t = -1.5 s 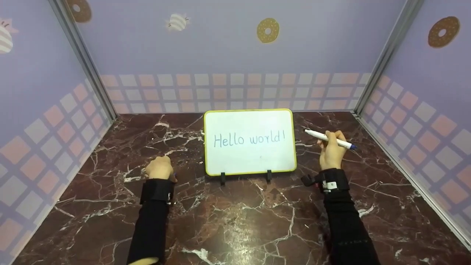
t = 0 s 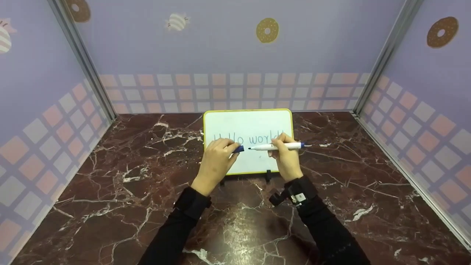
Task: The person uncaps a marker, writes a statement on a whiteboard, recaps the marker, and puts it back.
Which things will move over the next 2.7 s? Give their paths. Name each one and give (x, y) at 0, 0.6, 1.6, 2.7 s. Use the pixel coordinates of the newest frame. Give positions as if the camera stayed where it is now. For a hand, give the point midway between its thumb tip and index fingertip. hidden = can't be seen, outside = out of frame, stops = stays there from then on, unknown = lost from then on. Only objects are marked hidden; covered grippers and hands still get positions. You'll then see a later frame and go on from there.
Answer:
white marker with blue end: (277, 146) (273, 150) (273, 151) (266, 144)
blue marker cap: (238, 149) (244, 153) (247, 153) (239, 147)
left hand: (237, 146) (243, 150) (246, 150) (237, 144)
right hand: (272, 140) (267, 144) (262, 146) (256, 143)

